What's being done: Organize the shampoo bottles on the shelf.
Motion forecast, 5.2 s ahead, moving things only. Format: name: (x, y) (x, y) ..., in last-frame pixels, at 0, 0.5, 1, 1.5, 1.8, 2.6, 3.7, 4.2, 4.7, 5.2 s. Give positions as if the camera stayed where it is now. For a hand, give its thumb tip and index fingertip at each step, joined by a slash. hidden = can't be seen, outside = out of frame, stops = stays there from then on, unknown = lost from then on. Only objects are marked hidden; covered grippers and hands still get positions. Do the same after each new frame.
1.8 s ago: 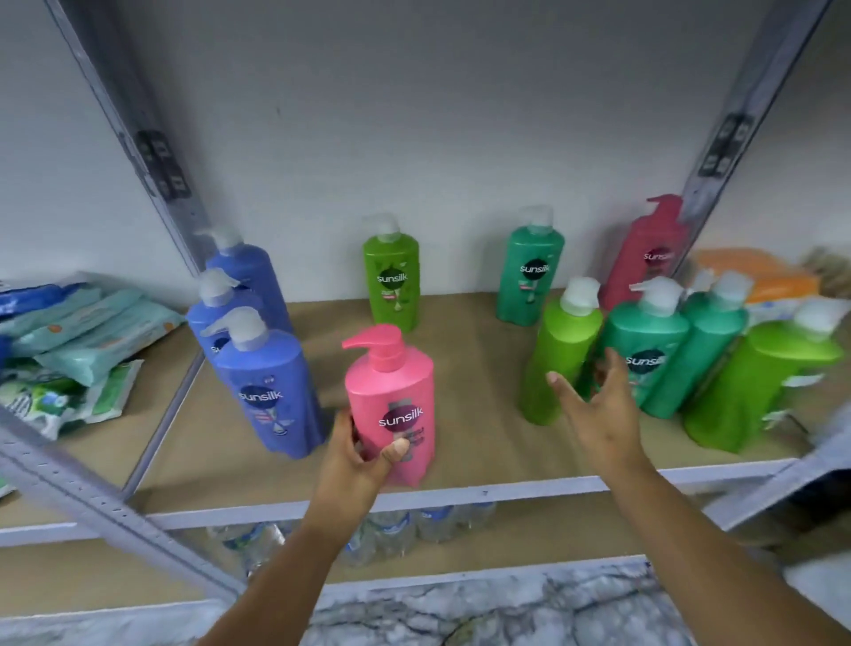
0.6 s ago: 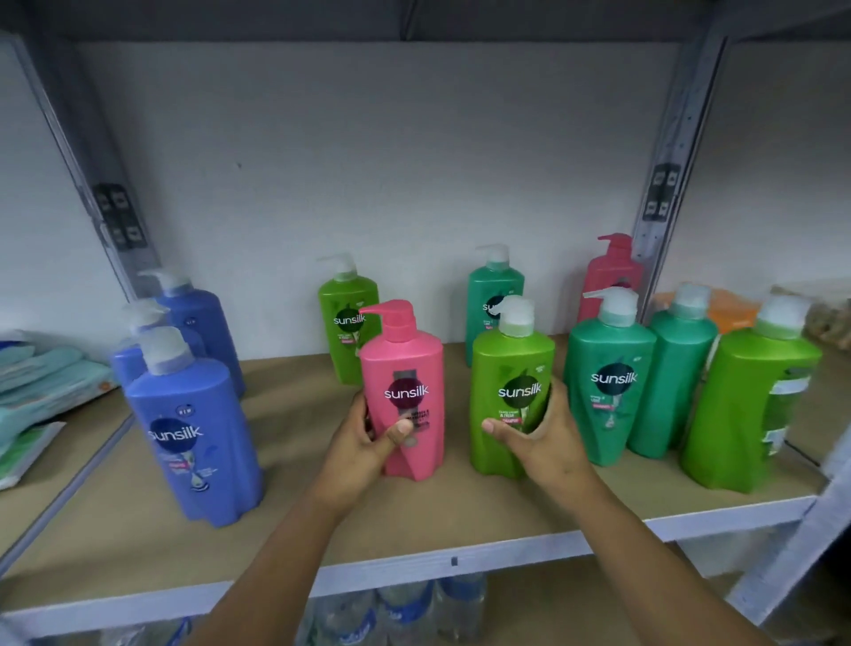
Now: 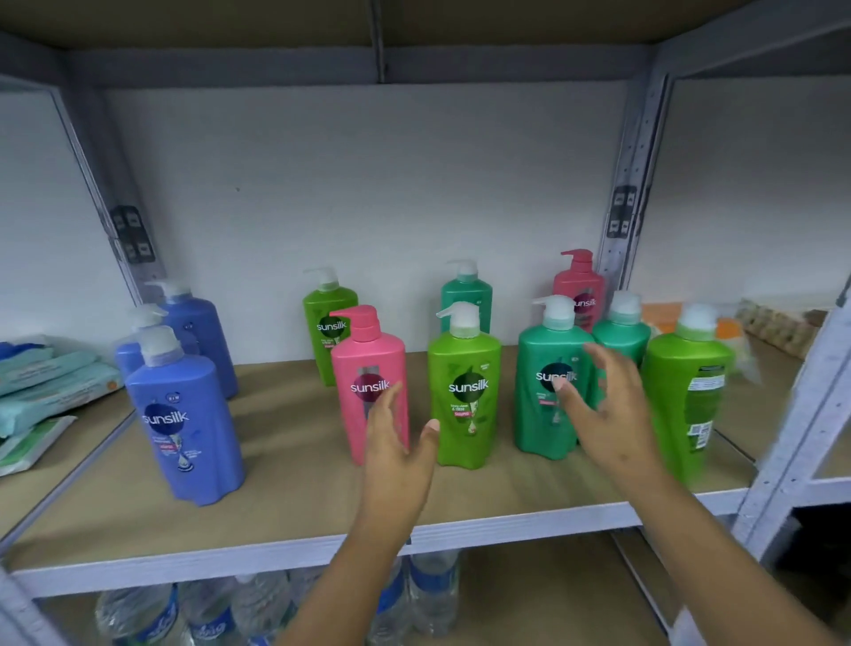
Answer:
lime green Sunsilk shampoo bottle: (464, 393) (468, 395) (457, 398) (423, 399) (416, 398) stops
teal Sunsilk shampoo bottle: (549, 386) (551, 387) (541, 392) (496, 388) (497, 388) (495, 385) (480, 352) (478, 346) (480, 348) (477, 340)
left hand: (434, 420)/(403, 378) (488, 404)/(449, 366) (467, 407)/(441, 372) (434, 407)/(409, 368) (423, 407)/(402, 371) (501, 433)/(468, 396) (481, 391)/(455, 366) (478, 386)/(448, 361) (489, 411)/(464, 384) (367, 436)/(369, 434)
right hand: (553, 382)/(578, 344) (540, 370)/(565, 320) (527, 374)/(534, 333) (485, 366)/(490, 327) (490, 381)/(507, 326) (514, 402)/(516, 371) (497, 376)/(494, 345) (495, 369)/(492, 337) (498, 375)/(495, 350) (440, 406)/(454, 372)

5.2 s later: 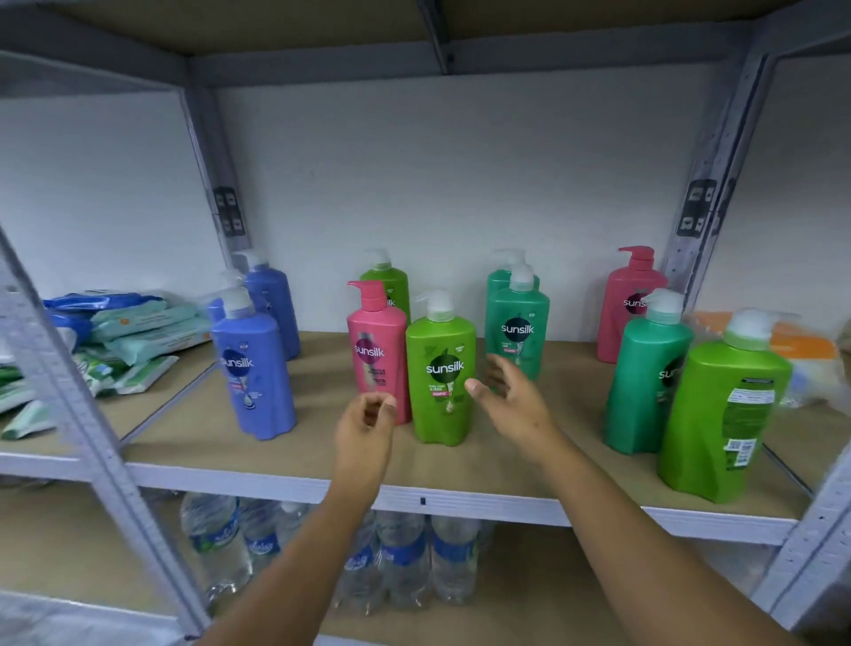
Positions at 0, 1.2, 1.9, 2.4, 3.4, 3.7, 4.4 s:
pink Sunsilk shampoo bottle: (379, 357) (335, 382) (330, 385) (380, 395) (539, 393) (542, 396) (549, 388)
lime green Sunsilk shampoo bottle: (441, 374) (407, 361) (388, 348) stops
left hand: (392, 400)/(394, 399) (346, 394)/(334, 369) (335, 404)/(327, 378) (388, 420)/(374, 386) (555, 420)/(517, 377) (551, 424)/(514, 374) (649, 411)/(604, 368)
right hand: (462, 383)/(483, 355) (394, 383)/(417, 351) (390, 385)/(404, 355) (395, 406)/(401, 373) (563, 404)/(560, 368) (580, 411)/(580, 381) (689, 406)/(797, 376)

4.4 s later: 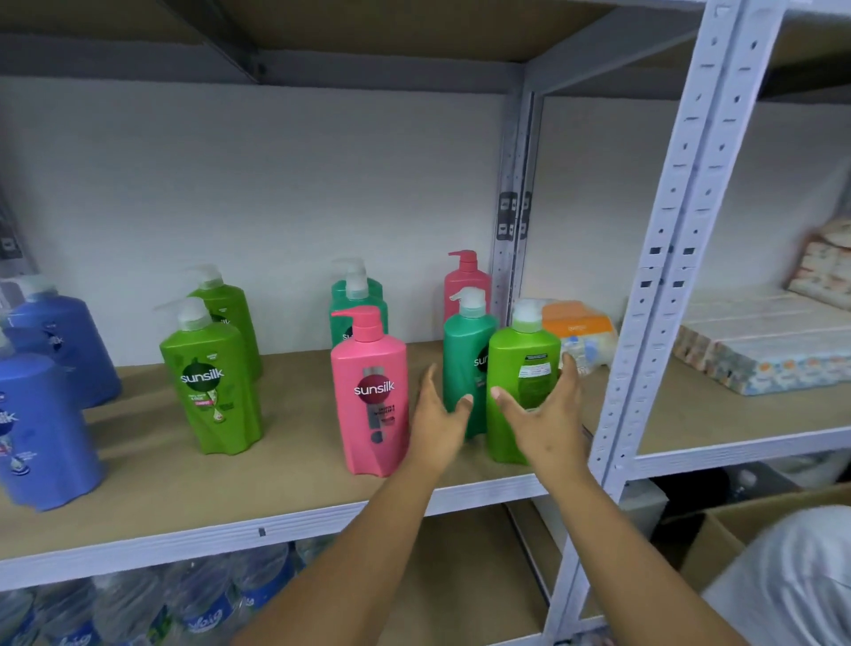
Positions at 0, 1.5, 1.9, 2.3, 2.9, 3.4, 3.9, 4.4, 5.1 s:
teal Sunsilk shampoo bottle: (467, 365) (455, 394) (447, 404) (445, 407) (344, 442) (186, 454) (120, 445) (121, 442) (120, 463)
lime green Sunsilk shampoo bottle: (523, 386) (521, 383) (520, 384) (523, 387) (509, 402) (326, 439) (232, 423) (226, 421) (211, 418)
left hand: (468, 396)/(433, 363) (471, 427)/(441, 396) (465, 440)/(432, 404) (465, 441)/(431, 400) (364, 483)/(337, 439) (195, 489)/(174, 450) (108, 473)/(110, 433) (106, 477)/(106, 439) (122, 511)/(101, 472)
right hand: (493, 387)/(565, 349) (484, 403)/(541, 357) (484, 402)/(540, 353) (490, 405)/(537, 364) (476, 415)/(515, 379) (282, 477)/(313, 411) (215, 449)/(226, 385) (202, 455)/(236, 410) (224, 461)/(269, 417)

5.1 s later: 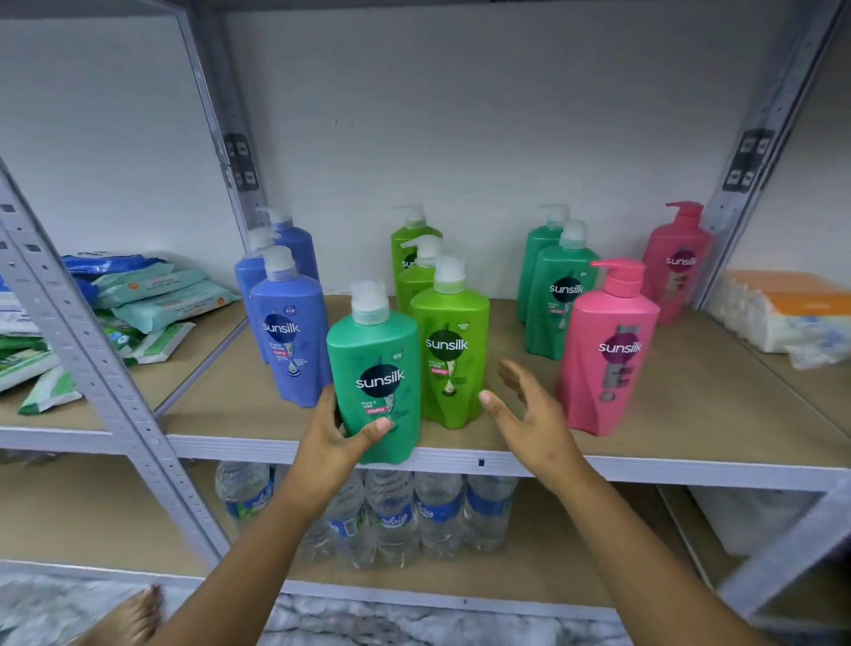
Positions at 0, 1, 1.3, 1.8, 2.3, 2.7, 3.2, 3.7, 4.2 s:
pink Sunsilk shampoo bottle: (606, 354) (612, 348) (632, 340) (732, 341) (723, 338) (719, 336) (720, 332) (720, 334) (709, 321)
teal Sunsilk shampoo bottle: (376, 381) (541, 391) (546, 382) (577, 358) (576, 343) (569, 341) (580, 334) stops
left hand: (394, 423)/(367, 386) (580, 422)/(540, 387) (584, 413)/(546, 374) (614, 390)/(584, 361) (626, 388)/(554, 332) (610, 385)/(559, 337) (627, 368)/(570, 322) (710, 365)/(683, 336) (689, 351)/(679, 323)
right hand: (480, 396)/(497, 360) (602, 372)/(624, 331) (621, 359)/(647, 317) (724, 352)/(732, 317) (688, 375)/(746, 330) (687, 374)/(739, 331) (690, 368)/(737, 324) (732, 363)/(739, 327) (723, 345)/(732, 306)

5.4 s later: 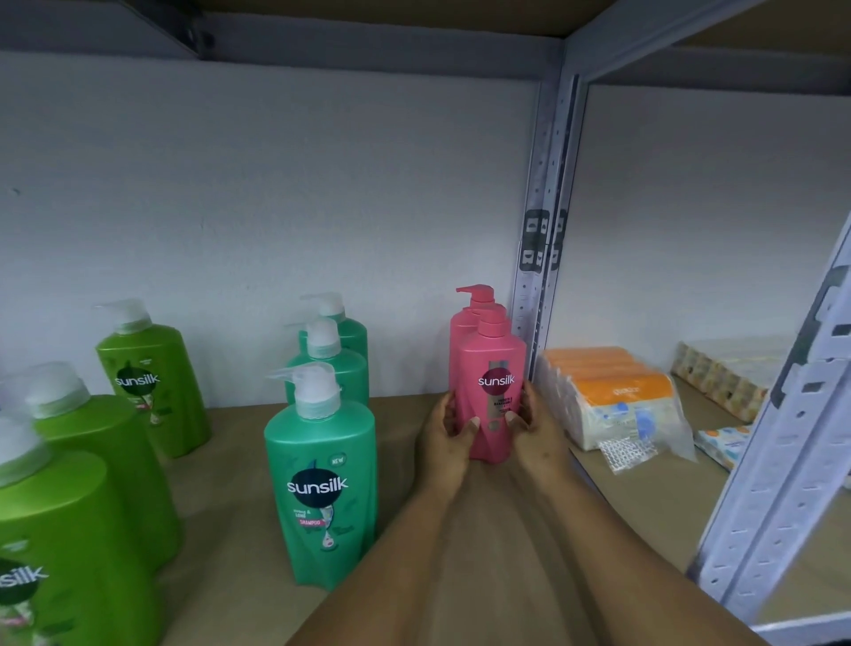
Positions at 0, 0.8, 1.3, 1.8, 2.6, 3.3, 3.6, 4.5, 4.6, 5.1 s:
left hand: (477, 416)/(458, 390) (477, 418)/(467, 390) (488, 352)/(477, 327) (483, 353)/(474, 332) (476, 370)/(479, 345) (318, 470)/(317, 435) (288, 506)/(240, 450) (306, 509)/(271, 468) (303, 508)/(270, 466) (265, 431)/(264, 406)
right hand: (505, 410)/(504, 377) (517, 395)/(509, 369) (484, 305)/(469, 288) (484, 306)/(475, 306) (485, 322)/(481, 300) (403, 428)/(417, 389) (340, 490)/(350, 436) (328, 499)/(339, 444) (326, 493)/(342, 435) (364, 406)/(371, 373)

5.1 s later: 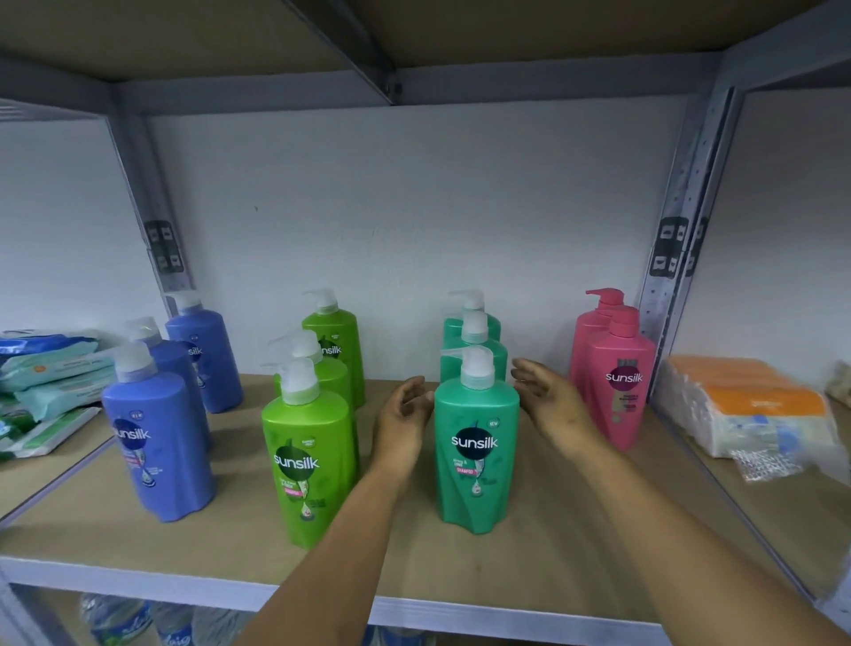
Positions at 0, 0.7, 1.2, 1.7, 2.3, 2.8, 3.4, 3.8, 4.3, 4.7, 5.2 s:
teal Sunsilk shampoo bottle: (476, 449) (476, 449) (476, 449) (476, 449) (475, 450) (475, 449) (479, 437) (472, 425) (472, 418) stops
left hand: (430, 396)/(427, 378) (455, 363)/(452, 340) (458, 355)/(452, 334) (458, 349)/(451, 333) (469, 405)/(461, 377) (473, 413)/(456, 376) (462, 403)/(448, 375) (455, 391)/(443, 367) (456, 384)/(442, 360) (460, 382)/(444, 355) (464, 381)/(456, 351)
right hand: (507, 386)/(511, 359) (487, 355)/(486, 335) (483, 349)/(485, 331) (482, 347)/(483, 330) (479, 402)/(480, 368) (476, 418)/(483, 377) (485, 407)/(489, 366) (480, 393)/(484, 358) (476, 383)/(483, 350) (474, 374)/(482, 343) (456, 340)/(459, 327)

